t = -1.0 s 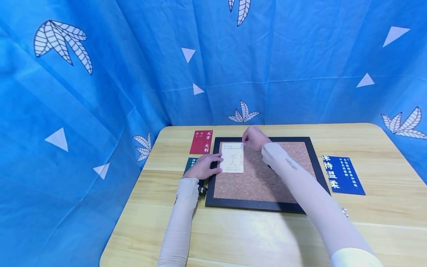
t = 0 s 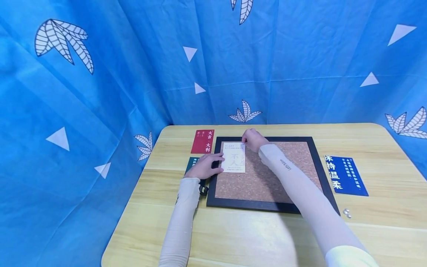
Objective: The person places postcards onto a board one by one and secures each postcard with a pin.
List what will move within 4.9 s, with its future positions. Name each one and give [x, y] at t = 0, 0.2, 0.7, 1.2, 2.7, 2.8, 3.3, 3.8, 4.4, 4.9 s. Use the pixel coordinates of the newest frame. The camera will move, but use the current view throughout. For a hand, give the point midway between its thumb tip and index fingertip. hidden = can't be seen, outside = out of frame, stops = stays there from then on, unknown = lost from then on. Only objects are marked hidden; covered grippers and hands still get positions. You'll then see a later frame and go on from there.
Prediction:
right hand: [242, 145] [242, 145] [244, 146] [244, 146] [244, 146] [244, 146] [243, 147] [243, 147] [247, 146] [258, 144]

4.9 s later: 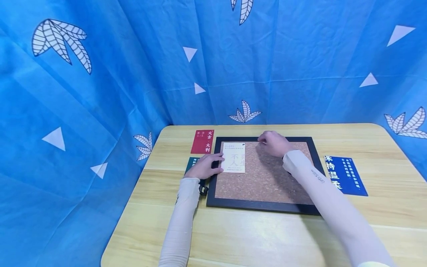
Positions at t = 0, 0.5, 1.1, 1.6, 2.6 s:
right hand: [258, 144] [272, 143] [297, 145] [320, 146] [349, 163]

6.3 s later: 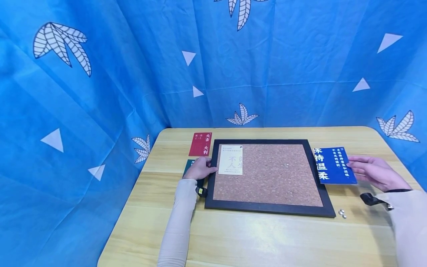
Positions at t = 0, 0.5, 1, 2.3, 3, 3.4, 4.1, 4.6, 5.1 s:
blue postcard with white characters: hidden hidden [314, 156] [286, 153] [272, 155] [267, 157] [262, 159] stops

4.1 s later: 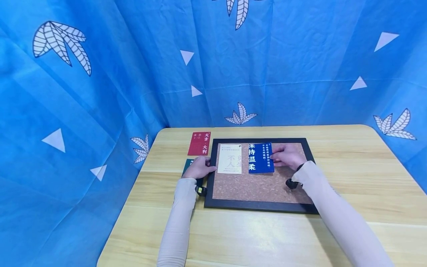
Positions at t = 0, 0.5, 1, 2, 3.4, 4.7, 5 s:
left hand: [212, 168] [212, 168] [212, 168] [213, 168] [212, 168] [232, 161] [242, 165]

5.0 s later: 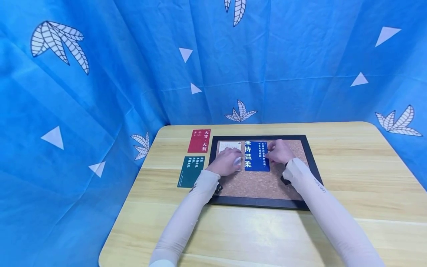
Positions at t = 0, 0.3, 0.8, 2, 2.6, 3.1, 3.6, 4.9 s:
right hand: [264, 153] [265, 153] [265, 153] [277, 151] [304, 159] [329, 181] [337, 196] [335, 205]

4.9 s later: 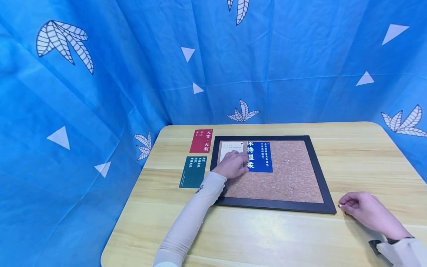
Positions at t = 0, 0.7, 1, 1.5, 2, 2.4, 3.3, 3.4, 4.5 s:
small metal thumbtack: [341, 205] [341, 199] [341, 197] [342, 189] [331, 177] [324, 169] [304, 150] [301, 149] [282, 143]
right hand: [339, 206] [341, 199] [341, 198] [342, 190] [330, 180] [322, 170] [302, 152] [299, 151] [280, 145]

